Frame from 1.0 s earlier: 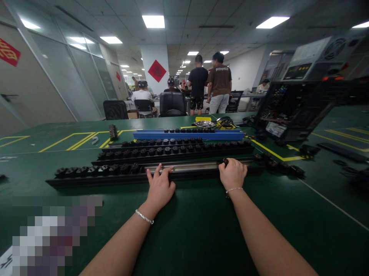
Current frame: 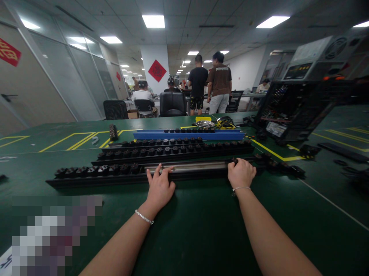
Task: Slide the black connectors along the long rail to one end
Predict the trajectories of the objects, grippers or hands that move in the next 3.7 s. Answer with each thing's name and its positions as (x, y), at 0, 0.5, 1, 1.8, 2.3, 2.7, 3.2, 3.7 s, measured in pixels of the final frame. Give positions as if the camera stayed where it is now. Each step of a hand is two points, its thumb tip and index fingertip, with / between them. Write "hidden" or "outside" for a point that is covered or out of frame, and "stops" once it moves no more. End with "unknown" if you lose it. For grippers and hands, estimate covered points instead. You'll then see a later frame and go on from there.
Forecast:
black connector: (235, 162) (240, 162) (243, 162) (246, 163) (248, 163) (252, 163) (256, 162) (259, 162)
right hand: (233, 163)/(234, 160) (238, 164)/(239, 160) (241, 164)/(242, 160) (241, 164)/(245, 161) (244, 164)/(247, 161) (248, 164)/(251, 161) (250, 163)/(254, 161) (254, 163)/(258, 161)

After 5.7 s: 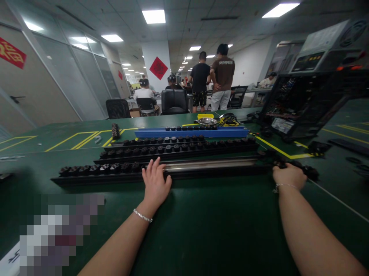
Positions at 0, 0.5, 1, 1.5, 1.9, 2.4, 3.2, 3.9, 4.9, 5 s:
black connector: (143, 166) (142, 167) (140, 167) (140, 167) (143, 167) (146, 167) (151, 166) (154, 166) (158, 165) (159, 165)
left hand: (166, 176)/(165, 166) (152, 170)/(145, 166) (150, 170)/(142, 167) (151, 171)/(145, 166) (154, 171)/(149, 167) (156, 172)/(152, 166) (159, 173)/(157, 166) (161, 173)/(159, 166) (166, 174)/(164, 166) (166, 174)/(164, 165)

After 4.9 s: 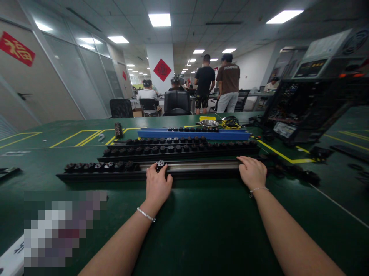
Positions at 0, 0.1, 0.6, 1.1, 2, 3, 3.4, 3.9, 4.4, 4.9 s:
black connector: (161, 165) (161, 165) (163, 165) (164, 165) (168, 165) (173, 164) (174, 164) (175, 165) (179, 165) (181, 165)
left hand: (168, 174)/(166, 165) (168, 174)/(166, 165) (170, 174)/(168, 165) (171, 175)/(169, 165) (173, 177)/(173, 166) (174, 178)/(176, 168) (174, 178)/(178, 169) (174, 178)/(178, 169) (176, 179)/(177, 170) (177, 181)/(178, 167)
right hand: (243, 164)/(237, 159) (243, 164)/(237, 159) (243, 164)/(237, 159) (243, 164)/(237, 159) (243, 165)/(237, 159) (243, 164)/(237, 158) (243, 164)/(237, 159) (243, 164)/(237, 159) (238, 162)/(234, 159) (206, 164)/(205, 169)

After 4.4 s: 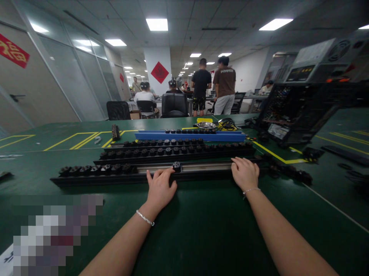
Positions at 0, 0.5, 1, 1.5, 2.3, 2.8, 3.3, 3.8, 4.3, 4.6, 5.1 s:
black connector: (176, 166) (179, 166) (181, 166) (183, 166) (186, 166) (191, 165) (194, 164) (197, 164) (200, 164) (202, 164) (204, 165)
right hand: (234, 163)/(230, 160) (204, 166)/(202, 170) (178, 168)/(181, 162) (179, 167)/(182, 164) (185, 167)/(186, 164) (190, 166)/(191, 164) (192, 166)/(194, 164) (196, 165)/(197, 164) (199, 165)/(200, 164) (200, 165)/(201, 164) (201, 165)/(205, 166)

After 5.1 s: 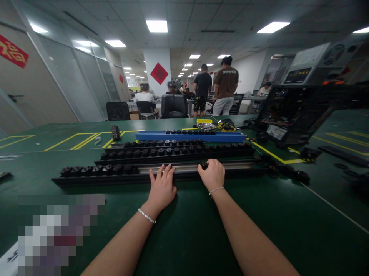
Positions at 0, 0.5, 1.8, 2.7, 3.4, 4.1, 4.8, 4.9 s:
black connector: (204, 165) (207, 164) (212, 165) (218, 164) (222, 164) (226, 164) (229, 164) (230, 164)
right hand: (201, 165)/(205, 166) (204, 165)/(208, 166) (209, 165)/(213, 166) (215, 164)/(218, 165) (219, 164)/(223, 165) (222, 163)/(226, 164) (226, 163)/(229, 163) (226, 163)/(229, 163)

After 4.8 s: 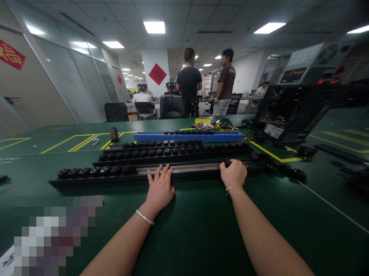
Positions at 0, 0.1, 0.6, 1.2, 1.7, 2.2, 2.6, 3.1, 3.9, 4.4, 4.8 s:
black connector: (227, 163) (228, 163) (232, 162) (235, 162) (238, 162) (240, 163) (240, 162) (241, 162) (247, 163) (250, 162) (252, 162)
right hand: (224, 163)/(227, 163) (224, 163)/(227, 163) (228, 163)/(231, 162) (231, 163)/(235, 162) (234, 162)/(237, 162) (236, 163)/(241, 161) (236, 163)/(240, 163) (236, 163)/(241, 161) (242, 163)/(246, 161) (244, 162)/(249, 162) (247, 163)/(252, 162)

